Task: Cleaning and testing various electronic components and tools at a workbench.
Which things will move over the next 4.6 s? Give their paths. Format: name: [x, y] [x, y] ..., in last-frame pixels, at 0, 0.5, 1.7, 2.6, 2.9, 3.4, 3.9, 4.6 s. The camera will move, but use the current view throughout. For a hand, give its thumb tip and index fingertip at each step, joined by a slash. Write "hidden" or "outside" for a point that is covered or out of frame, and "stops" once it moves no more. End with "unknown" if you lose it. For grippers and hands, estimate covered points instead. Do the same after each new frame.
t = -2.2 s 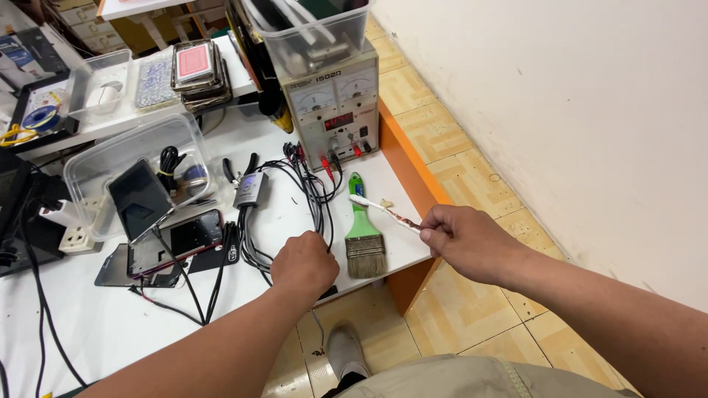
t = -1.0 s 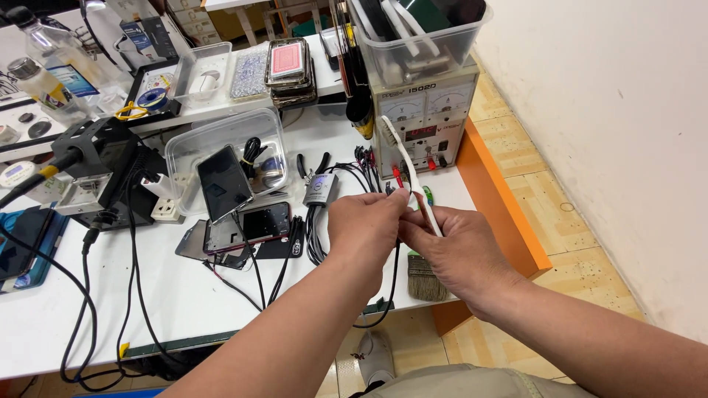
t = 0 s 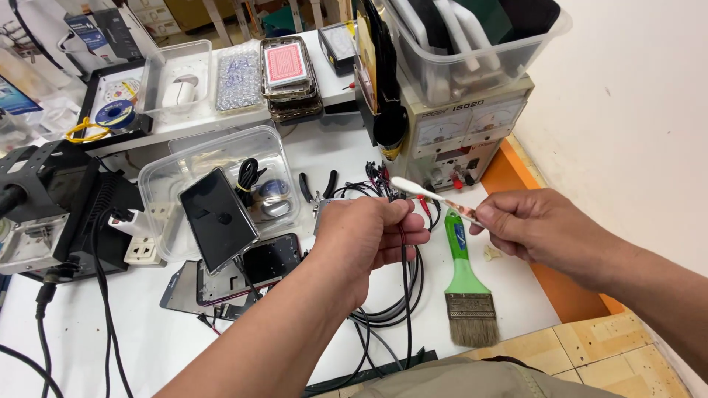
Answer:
white toothbrush: [451, 206] [461, 201] [443, 196] [431, 196] [431, 198] [446, 190] [448, 191] [469, 180]
black cable with connector ends: [406, 282] [392, 268] [395, 255] [389, 253] [390, 253] [394, 257] stops
left hand: [401, 204]/[412, 210] [383, 193]/[393, 196] [390, 185]/[394, 184] [391, 186]/[399, 189] [389, 185]/[396, 188] [387, 183]/[401, 194] [390, 187]/[410, 199] [399, 193]/[419, 204]
right hand: [479, 204]/[478, 238] [478, 205]/[482, 235] [467, 201]/[471, 228] [460, 202]/[461, 227] [459, 201]/[458, 229] [470, 197]/[472, 225] [473, 190]/[484, 213] [482, 172]/[493, 192]

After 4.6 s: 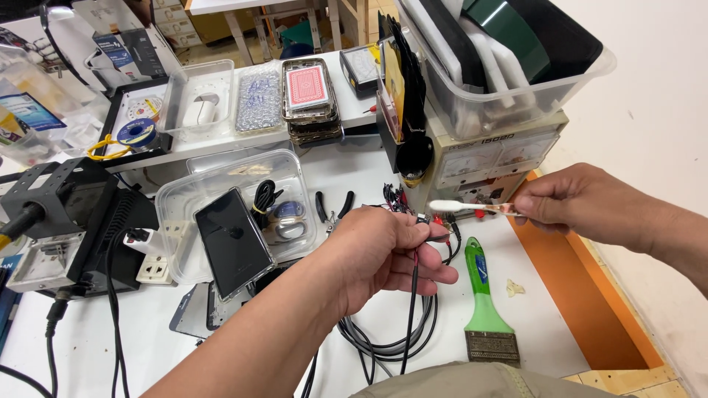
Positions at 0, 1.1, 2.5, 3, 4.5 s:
white toothbrush: [492, 208] [498, 219] [486, 220] [500, 214] [493, 228]
left hand: [421, 223]/[441, 235] [429, 224]/[452, 238] [444, 230]/[463, 245] [443, 228]/[465, 243] [445, 228]/[438, 241]
right hand: [508, 201]/[518, 222] [509, 207]/[518, 227] [517, 221]/[520, 236] [519, 218]/[527, 242] [534, 235]/[526, 241]

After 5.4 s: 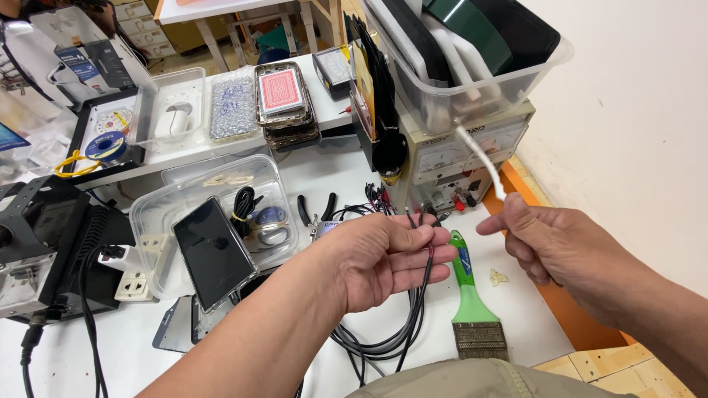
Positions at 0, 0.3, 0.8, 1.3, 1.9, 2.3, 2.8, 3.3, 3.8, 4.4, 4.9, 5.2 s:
white toothbrush: [496, 182] [498, 181] [498, 199] [484, 247] [480, 239] [484, 211] [490, 211] [487, 210] [481, 212] [471, 218] [469, 220] [460, 226]
black cable with connector ends: [420, 296] [433, 301] [416, 302] [415, 308] [405, 304] [391, 303] [387, 303] [392, 294] [384, 293] [386, 296] [391, 301] [393, 302]
left hand: [426, 227]/[431, 223] [451, 248]/[455, 227] [435, 252]/[447, 238] [431, 256]/[448, 242] [432, 250]/[450, 239] [429, 213]/[436, 226] [417, 212]/[430, 225] [425, 208]/[436, 219] [413, 208]/[417, 216] [410, 209]/[419, 215] [409, 215]/[418, 218] [404, 213]/[412, 218]
right hand: [506, 204]/[496, 240] [475, 216]/[482, 230] [523, 199]/[509, 237] [504, 242]/[516, 272] [503, 238]/[512, 263] [500, 212]/[510, 252] [510, 215]/[517, 253] [511, 216]/[518, 247] [504, 221]/[510, 257] [486, 226]/[493, 264] [484, 231]/[494, 273] [482, 238]/[490, 277]

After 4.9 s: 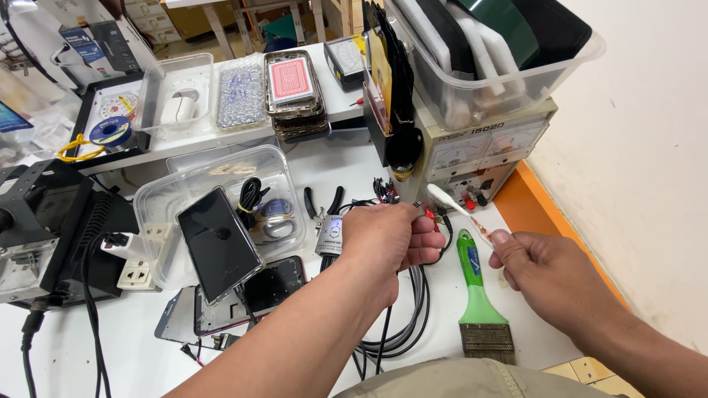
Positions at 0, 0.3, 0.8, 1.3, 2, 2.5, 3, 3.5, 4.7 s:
white toothbrush: [473, 221] [464, 226] [461, 224] [459, 224] [449, 224] [466, 223] [448, 222] [460, 240] [443, 226]
left hand: [413, 213]/[421, 217] [407, 212]/[415, 217] [405, 207]/[415, 214] [406, 207]/[413, 215] [401, 206]/[410, 214] [397, 197]/[414, 206] [399, 197]/[415, 207] [394, 191]/[412, 202] [396, 190]/[413, 200]
right hand: [489, 233]/[496, 276] [486, 240]/[492, 280] [480, 237]/[488, 276] [481, 237]/[491, 275] [464, 234]/[474, 275] [486, 241]/[488, 272] [469, 239]/[476, 275] [476, 250]/[482, 284] [460, 242]/[463, 271]

